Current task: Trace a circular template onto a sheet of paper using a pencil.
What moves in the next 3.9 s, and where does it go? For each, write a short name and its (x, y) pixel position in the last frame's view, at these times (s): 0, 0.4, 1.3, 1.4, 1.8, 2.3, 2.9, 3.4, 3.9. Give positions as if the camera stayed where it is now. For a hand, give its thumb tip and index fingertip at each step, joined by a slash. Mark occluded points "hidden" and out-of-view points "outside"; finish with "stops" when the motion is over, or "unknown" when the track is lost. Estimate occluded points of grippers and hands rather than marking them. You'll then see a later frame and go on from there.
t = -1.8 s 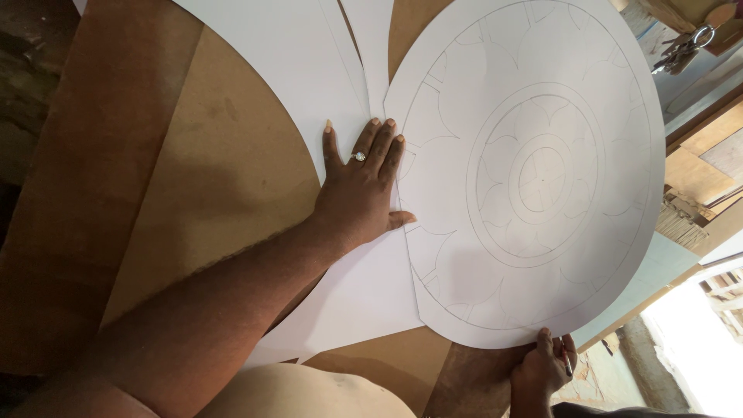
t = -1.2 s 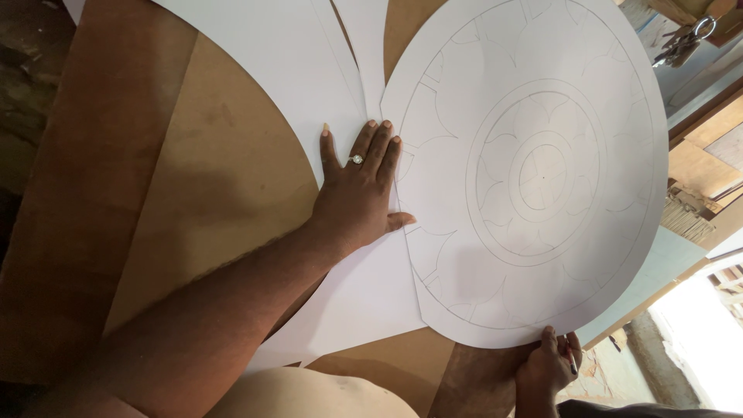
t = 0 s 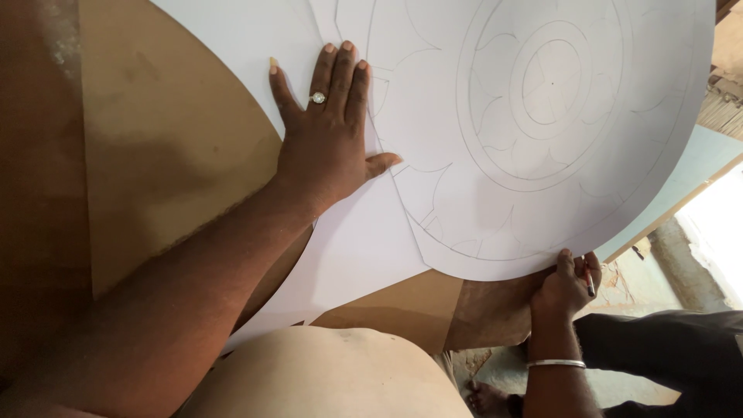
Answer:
round white paper template with floral drawing: (553, 82) (558, 81) (586, 77) (587, 80) (593, 78) (599, 75) (589, 73) (546, 103) (546, 103)
red pencil with black end: (589, 280) (593, 280) (579, 277) (577, 276) (573, 275) (575, 273) (590, 276) (585, 277) (515, 318)
left hand: (396, 163)/(359, 65) (399, 164)/(360, 68) (409, 172)/(374, 58) (411, 173)/(376, 58) (413, 171)/(378, 55) (415, 175)/(377, 54) (410, 189)/(364, 66) (400, 189)/(354, 71) (398, 181)/(353, 64)
right hand: (567, 254)/(586, 249) (572, 253)/(590, 249) (565, 252)/(579, 250) (564, 251)/(579, 250) (562, 249)/(576, 248) (562, 249)/(578, 248) (575, 252)/(596, 250) (578, 255)/(600, 253) (474, 285)/(468, 278)

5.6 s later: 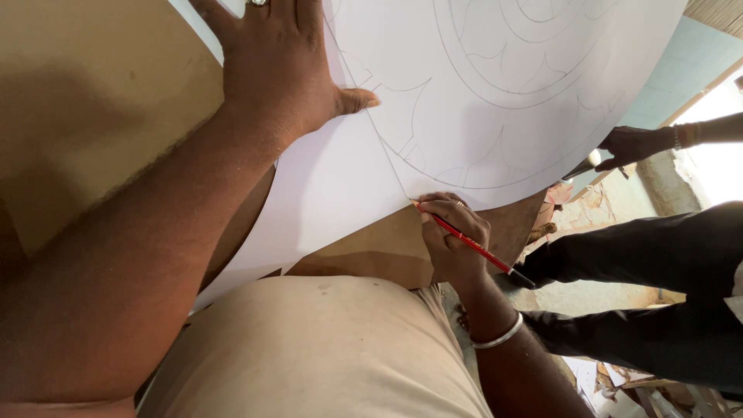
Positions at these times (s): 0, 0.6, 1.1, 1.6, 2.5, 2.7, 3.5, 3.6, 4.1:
red pencil with black end: (474, 244) (467, 240) (438, 184) (429, 138) (404, 33) (398, 26) outside outside outside
left hand: (365, 107)/outside (365, 106)/outside (364, 106)/outside (345, 56)/outside (349, 82)/outside (349, 81)/outside (357, 96)/outside stops
right hand: (427, 212)/(425, 206) (418, 203)/(416, 197) (389, 147)/(386, 141) (373, 105)/(372, 98) (332, 6)/outside outside outside outside outside

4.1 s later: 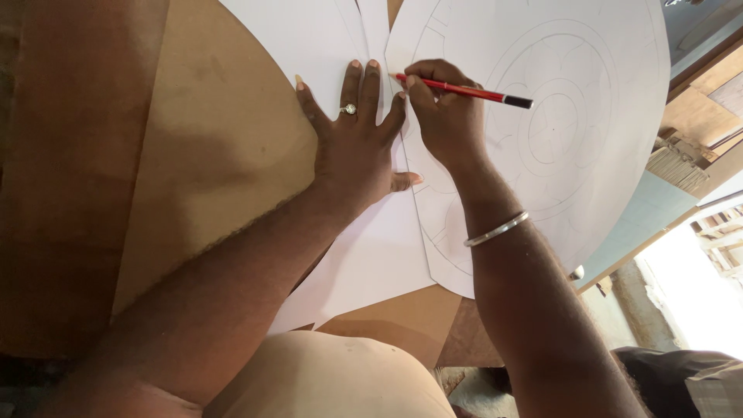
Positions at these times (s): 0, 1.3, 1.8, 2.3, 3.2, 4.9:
round white paper template with floral drawing: (553, 130) (551, 128) hidden hidden (584, 162) (678, 164)
left hand: (415, 184)/(399, 92) (417, 181)/(403, 91) (421, 185)/(402, 98) (405, 183)/(395, 114) (397, 218)/(404, 165) (435, 177)/(390, 130)
right hand: (413, 80)/(410, 75) (566, 276)/(558, 271) unknown

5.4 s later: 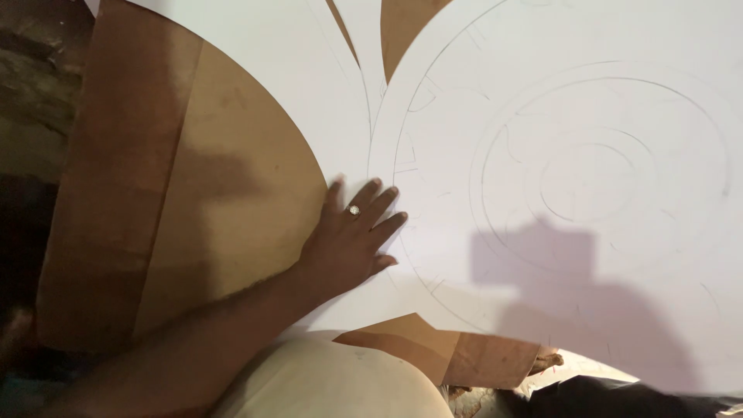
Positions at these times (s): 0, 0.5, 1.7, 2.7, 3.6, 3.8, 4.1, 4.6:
round white paper template with floral drawing: (594, 183) (559, 162) (565, 153) (566, 157) (561, 163) (557, 167) stops
red pencil with black end: hidden (679, 220) (560, 317) (525, 323) (516, 328) stops
left hand: (391, 264)/(401, 216) (403, 260)/(411, 208) (412, 257)/(419, 201) (406, 257)/(416, 202) (402, 261)/(404, 183) (402, 265)/(400, 187) stops

